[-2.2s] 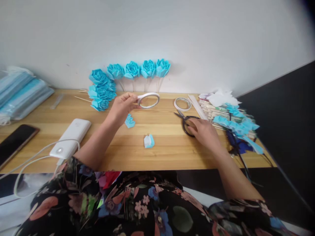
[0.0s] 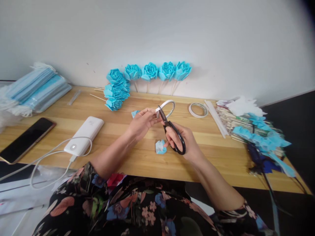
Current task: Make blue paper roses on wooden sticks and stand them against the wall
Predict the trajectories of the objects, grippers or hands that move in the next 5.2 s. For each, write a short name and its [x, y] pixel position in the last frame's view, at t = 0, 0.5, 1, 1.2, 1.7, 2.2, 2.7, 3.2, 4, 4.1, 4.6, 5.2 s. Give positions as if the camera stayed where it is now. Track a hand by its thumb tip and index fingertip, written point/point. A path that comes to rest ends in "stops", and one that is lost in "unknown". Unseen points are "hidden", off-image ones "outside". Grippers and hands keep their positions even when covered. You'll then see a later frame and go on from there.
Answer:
thin white tape roll: [166, 109] [165, 109] [173, 118] [172, 125] [177, 122] [182, 119] stops
black-handled scissors: [170, 130] [187, 127] [207, 137] stops
pleated blue petal strip: [135, 114] [135, 114] [135, 114] [135, 114] [135, 114] [135, 114] [131, 117] [128, 119] stops
short piece of white tape: hidden hidden hidden hidden [166, 120] [151, 106] [143, 108] stops
left hand: [159, 110]/[154, 115] [158, 110]/[153, 115] [166, 120]/[161, 123] [167, 123]/[163, 126] [164, 120]/[163, 122] unknown
right hand: [165, 126]/[159, 125] [194, 127]/[175, 122] [203, 132]/[199, 125] [179, 127]/[170, 121] [170, 119]/[167, 120] [155, 105]/[154, 107] [143, 109]/[144, 109] [140, 113]/[142, 114] [140, 111]/[142, 112] [140, 112]/[142, 113] [140, 112]/[142, 113] [144, 105]/[144, 99]

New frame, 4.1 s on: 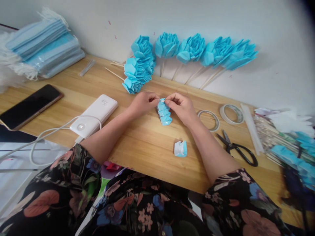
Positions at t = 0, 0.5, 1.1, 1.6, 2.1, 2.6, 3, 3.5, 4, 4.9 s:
right hand: [164, 101]/[165, 103] [164, 102]/[165, 103] [172, 94]/[172, 86] [166, 100]/[168, 88] [164, 103]/[163, 92] stops

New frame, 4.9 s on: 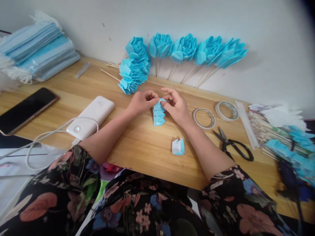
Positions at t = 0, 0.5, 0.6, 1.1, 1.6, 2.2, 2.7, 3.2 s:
short piece of white tape: [162, 100] [162, 99] [162, 98] [161, 97] [161, 97] [161, 100] [160, 97] [154, 98]
left hand: [159, 100]/[157, 102] [158, 102]/[158, 103] [158, 102]/[158, 103] [157, 93]/[157, 98] [157, 97]/[155, 101] [157, 99]/[156, 103] [154, 96]/[153, 101] [148, 93]/[149, 92]
right hand: [159, 102]/[160, 91] [162, 101]/[161, 91] [162, 100]/[161, 91] [162, 99]/[163, 89] [163, 98]/[164, 89] [164, 98]/[164, 89] [164, 99]/[164, 88] [165, 97]/[168, 97]

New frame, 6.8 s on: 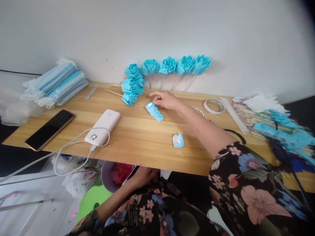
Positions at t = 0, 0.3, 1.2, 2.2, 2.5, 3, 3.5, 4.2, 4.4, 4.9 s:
small blue and white mask square: [178, 140] [178, 140] [174, 117] [171, 114] [178, 112] [172, 110] [170, 113] [169, 116] [169, 116] [168, 118]
left hand: [161, 174]/[162, 175] [150, 190]/[160, 193] [179, 114]/[176, 112] [168, 111]/[170, 114] [165, 107]/[164, 103] [169, 115]/[169, 115] [171, 113]/[170, 114] [170, 109]/[167, 114] [170, 108]/[165, 113] [174, 112]/[168, 115]
right hand: [153, 103]/[148, 98] [168, 106]/[161, 101] [175, 113]/[172, 101] [172, 116]/[173, 104] [175, 113]/[175, 104] [173, 114]/[172, 106] [174, 119]/[170, 105] [176, 114]/[176, 117] [178, 112]/[176, 116] [174, 116]/[173, 117]

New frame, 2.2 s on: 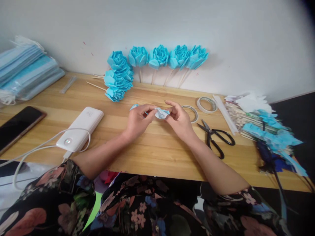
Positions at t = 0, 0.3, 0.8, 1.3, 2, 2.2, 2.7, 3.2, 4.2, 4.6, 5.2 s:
small blue and white mask square: [162, 113] [169, 111] [163, 108] [160, 113] [158, 115] stops
left hand: [157, 110]/[159, 113] [153, 106]/[153, 101] [159, 114]/[159, 114] [160, 113]/[160, 114] [159, 109]/[156, 114] [159, 107]/[154, 113] [163, 112]/[157, 115] [162, 112]/[155, 113] [162, 109]/[155, 113] [158, 106]/[152, 110] [162, 108]/[154, 110]
right hand: [162, 115]/[163, 102] [165, 112]/[166, 102] [163, 114]/[163, 104] [163, 120]/[159, 104] [166, 115]/[166, 118] [168, 112]/[166, 116] [164, 117]/[163, 117] [165, 114]/[165, 116] [169, 108]/[169, 113] [170, 108]/[170, 114] [161, 119]/[157, 111]

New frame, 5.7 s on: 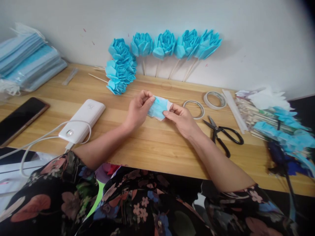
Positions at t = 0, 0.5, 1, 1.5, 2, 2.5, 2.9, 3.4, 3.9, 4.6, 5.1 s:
small blue and white mask square: [159, 108] [165, 103] [165, 102] [162, 97] [163, 97] [165, 100] [164, 101] [164, 100] [170, 105] [158, 108] [160, 110]
left hand: [159, 96]/[151, 100] [163, 103]/[157, 109] [163, 103]/[158, 109] [160, 99]/[157, 106] [161, 101]/[158, 108] [163, 102]/[158, 109] [161, 101]/[156, 108] [160, 100]/[156, 108] [167, 102]/[160, 111] [158, 96]/[154, 104] [163, 99]/[157, 106]
right hand: [162, 112]/[165, 114] [169, 105]/[168, 104] [168, 106]/[170, 108] [168, 106]/[167, 104] [164, 109]/[166, 107] [162, 111]/[167, 112] [162, 110]/[169, 115] [162, 110]/[168, 112] [170, 106]/[171, 105] [162, 111]/[166, 116] [174, 103]/[174, 106]

